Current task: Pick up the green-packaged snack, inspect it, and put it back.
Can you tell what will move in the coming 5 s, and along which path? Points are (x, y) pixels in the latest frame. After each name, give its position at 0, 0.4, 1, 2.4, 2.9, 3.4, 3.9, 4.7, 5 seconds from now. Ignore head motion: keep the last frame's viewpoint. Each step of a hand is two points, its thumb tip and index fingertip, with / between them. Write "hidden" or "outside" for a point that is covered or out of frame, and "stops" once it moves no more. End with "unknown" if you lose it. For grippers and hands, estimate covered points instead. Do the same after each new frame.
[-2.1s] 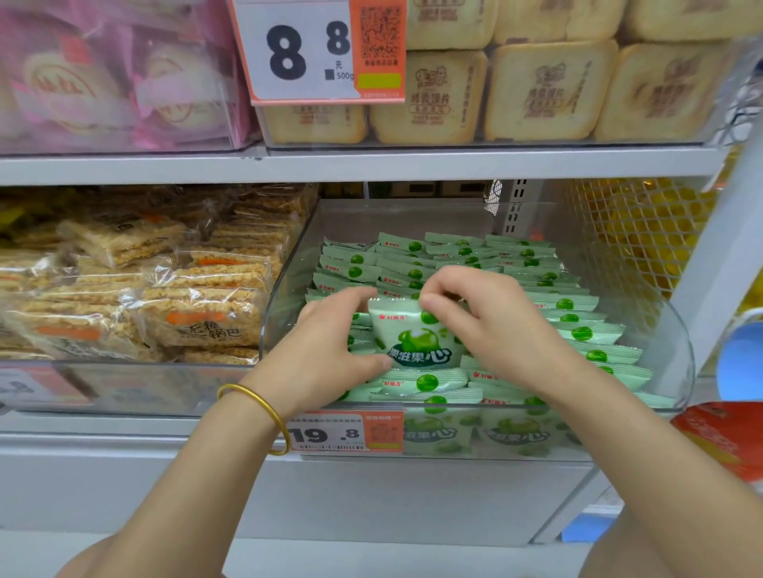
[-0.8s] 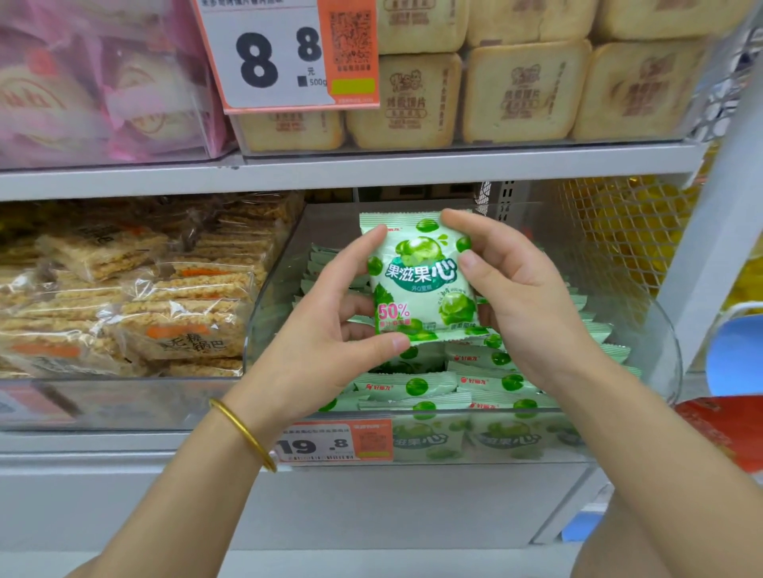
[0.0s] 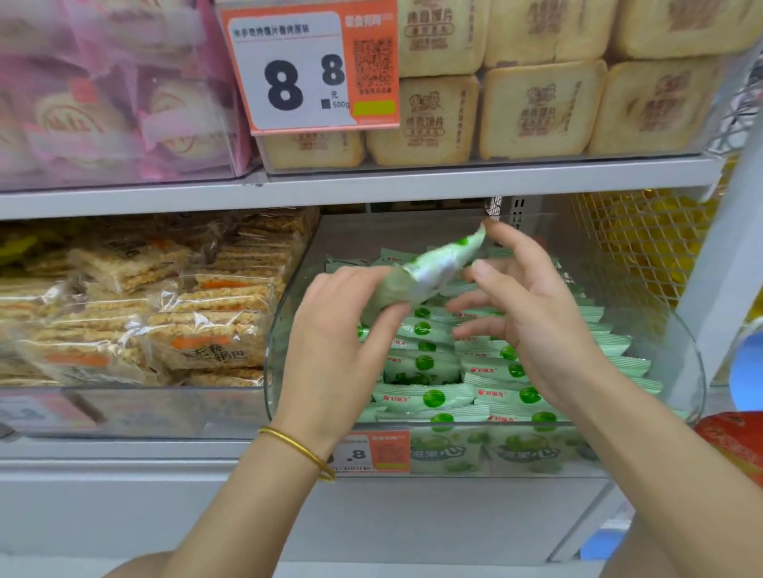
green snack packet: (426, 273) (436, 286) (437, 283) (432, 342) (413, 370) (405, 384) (419, 377) stops
green snack packet: (412, 364) (412, 364) (412, 364) (412, 364) (412, 364) (412, 364) (412, 361) (425, 299) (419, 288)
left hand: (407, 303)/(412, 281) (425, 310)/(398, 260) (414, 315)/(397, 260) (359, 338)/(383, 311) (372, 317)/(385, 320) (399, 349)/(392, 363) (401, 349)/(406, 313) (406, 327)/(392, 233) (398, 309)/(375, 219)
right hand: (470, 262)/(473, 221) (459, 276)/(452, 257) (458, 279)/(459, 257) (439, 322)/(430, 285) (407, 359)/(410, 340) (404, 380)/(411, 371) (413, 350)/(415, 339) (448, 266)/(447, 272) (459, 261)/(457, 209)

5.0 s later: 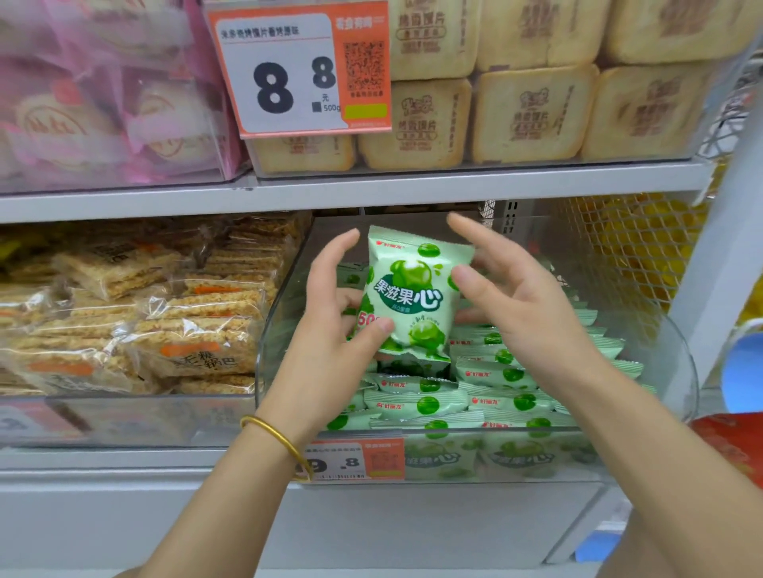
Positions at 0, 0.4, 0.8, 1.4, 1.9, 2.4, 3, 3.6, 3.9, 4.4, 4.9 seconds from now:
green snack packet: (411, 294) (425, 292) (428, 297) (425, 289) (417, 268) (421, 286) (420, 291) (410, 315) (429, 305) (417, 343) (407, 363)
left hand: (391, 314)/(368, 223) (415, 342)/(406, 251) (419, 358)/(410, 252) (431, 352)/(407, 282) (391, 298)/(401, 274) (411, 322)/(396, 258) (406, 319)/(391, 257) (364, 287)/(376, 294) (331, 282)/(351, 276) (355, 301)/(369, 291) (380, 320)/(381, 330)
right hand: (452, 266)/(450, 213) (461, 266)/(437, 238) (457, 272)/(437, 245) (439, 287)/(442, 242) (434, 285)/(447, 243) (438, 300)/(436, 254) (434, 301)/(437, 256) (424, 315)/(422, 277) (444, 288)/(449, 283) (412, 324)/(406, 309) (397, 360)/(431, 357)

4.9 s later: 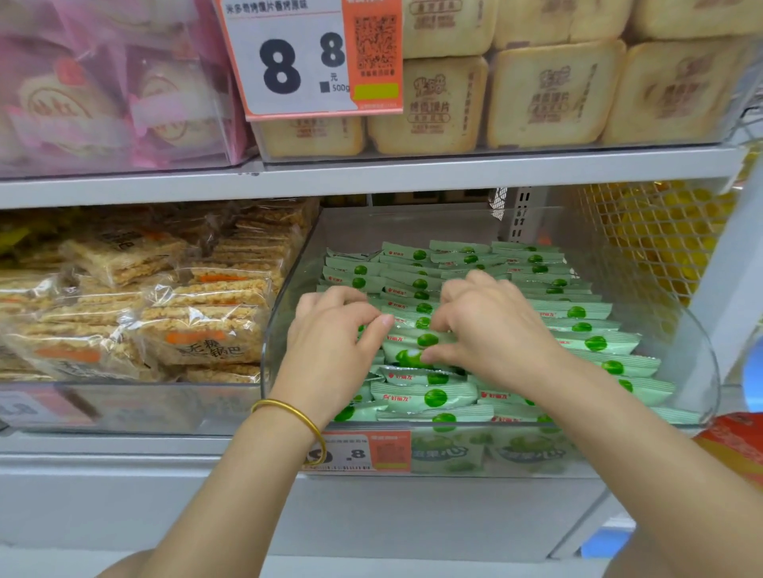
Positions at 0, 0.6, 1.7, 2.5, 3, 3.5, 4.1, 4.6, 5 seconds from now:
green snack packet: (410, 338) (410, 338) (419, 291) (416, 286) (417, 286) (411, 280) (419, 285) (417, 286) (403, 277)
left hand: (388, 311)/(388, 322) (384, 310)/(384, 316) (403, 295)/(390, 230) (408, 337)/(401, 239) (404, 338)/(400, 237) (447, 341)/(399, 247) (413, 326)/(412, 239) (411, 326)/(411, 239) (359, 282)/(371, 270)
right hand: (404, 352)/(440, 349) (444, 305)/(439, 304) (434, 252)/(431, 248) (447, 266)/(429, 233) (447, 268)/(428, 234) (425, 282)/(421, 243) (440, 271)/(431, 241) (439, 275)/(432, 246) (462, 291)/(444, 233)

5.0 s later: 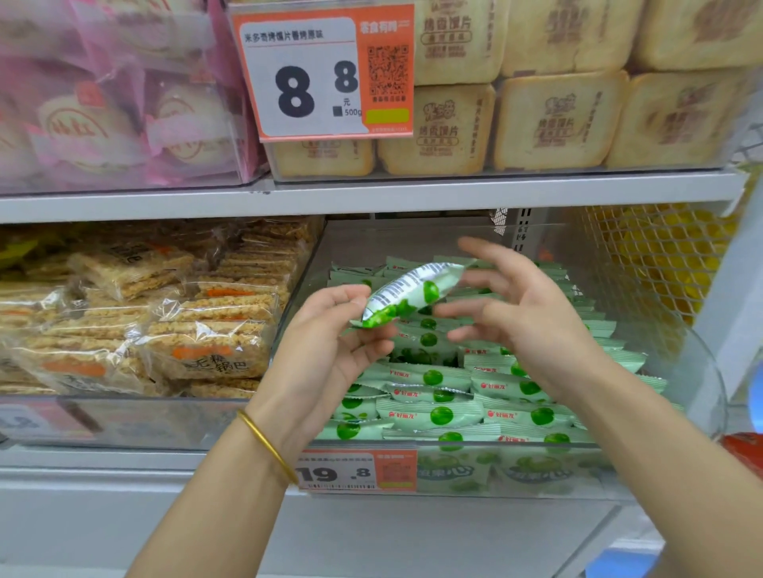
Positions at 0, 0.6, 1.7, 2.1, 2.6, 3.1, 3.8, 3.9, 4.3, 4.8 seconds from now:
green snack packet: (410, 294) (439, 324) (415, 360) (422, 358) stops
green snack packet: hidden hidden (419, 337) (419, 337) (416, 338) (428, 297) (426, 299) (426, 298) (429, 299) (436, 296)
left hand: (366, 299)/(377, 286) (349, 313)/(374, 282) (395, 331)/(400, 336) (405, 316)/(404, 295) (399, 329)/(396, 290) (412, 305)/(412, 260) (415, 346)/(382, 240) (414, 348)/(383, 238) (426, 348)/(388, 231) (410, 357)/(426, 293)
right hand: (467, 308)/(451, 250) (437, 306)/(441, 274) (417, 354)/(423, 350) (435, 309)/(429, 309) (428, 322)/(426, 327) (442, 273)/(443, 272) (453, 277)/(424, 253) (454, 277)/(424, 255) (456, 276)/(429, 254) (446, 284)/(440, 263)

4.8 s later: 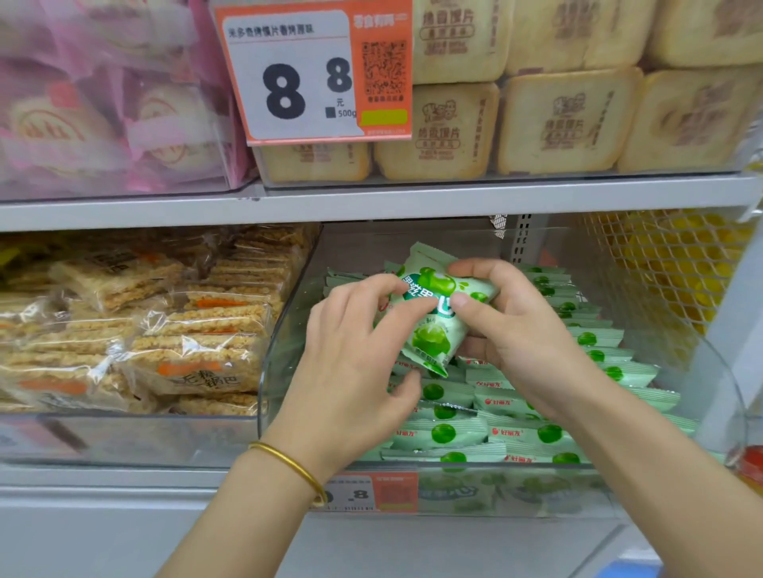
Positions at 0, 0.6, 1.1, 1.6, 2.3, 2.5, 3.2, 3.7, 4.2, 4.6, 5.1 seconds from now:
green snack packet: (436, 306) (431, 319) (434, 314) (427, 329) (435, 321) (429, 325) (414, 349) (421, 350) stops
green snack packet: (415, 331) (415, 331) (415, 331) (415, 331) (415, 331) (415, 331) (415, 331) (415, 331) (419, 312) (438, 290) (428, 302)
left hand: (409, 371)/(426, 303) (415, 312)/(409, 284) (422, 328)/(409, 280) (378, 291)/(366, 281) (372, 328)/(380, 297) (365, 329)/(380, 295) (381, 321)/(397, 314) (383, 318)/(394, 321) (394, 330)/(392, 328) (410, 330)/(396, 251) (408, 351)/(405, 246)
right hand: (447, 293)/(441, 271) (446, 297)/(449, 275) (449, 294)/(453, 271) (482, 325)/(439, 256) (428, 313)/(433, 284) (423, 310)/(430, 287) (416, 344)/(426, 340) (432, 299)/(429, 301) (427, 291)/(430, 296) (461, 267)/(458, 272) (465, 273)/(467, 231)

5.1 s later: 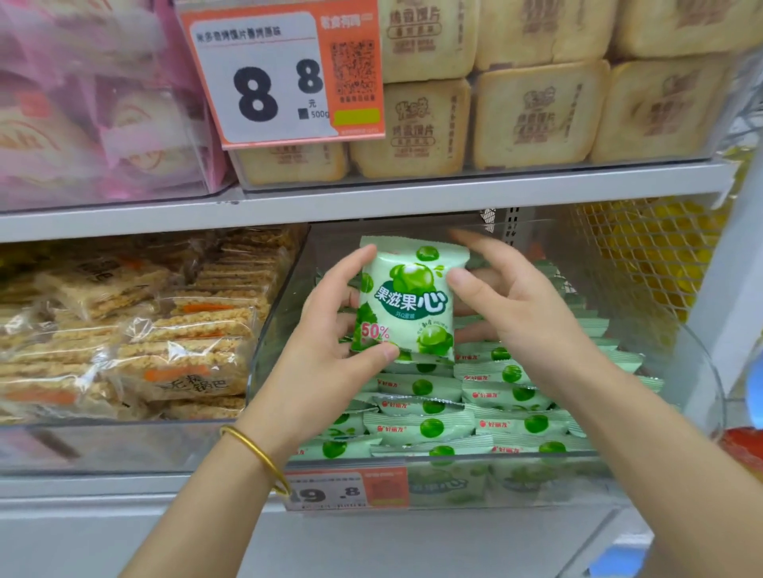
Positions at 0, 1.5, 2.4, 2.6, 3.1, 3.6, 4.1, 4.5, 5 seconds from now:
green snack packet: (409, 299) (413, 295) (407, 297) (411, 304) (422, 293) (404, 316) (410, 330) stops
green snack packet: (402, 312) (402, 312) (402, 312) (402, 312) (402, 312) (402, 312) (402, 312) (404, 317) (399, 286)
left hand: (395, 348)/(386, 245) (391, 332)/(391, 288) (368, 288)/(332, 257) (364, 281)/(357, 279) (348, 294)/(356, 270) (357, 301)/(368, 275) (387, 315)/(396, 294) (384, 321)/(386, 295) (391, 301)/(361, 234)
right hand: (448, 269)/(449, 228) (434, 295)/(436, 263) (462, 286)/(437, 254) (427, 313)/(413, 263) (421, 278)/(428, 254) (403, 315)/(410, 291) (438, 294)/(428, 296) (426, 306)/(422, 307) (435, 266)/(431, 269)

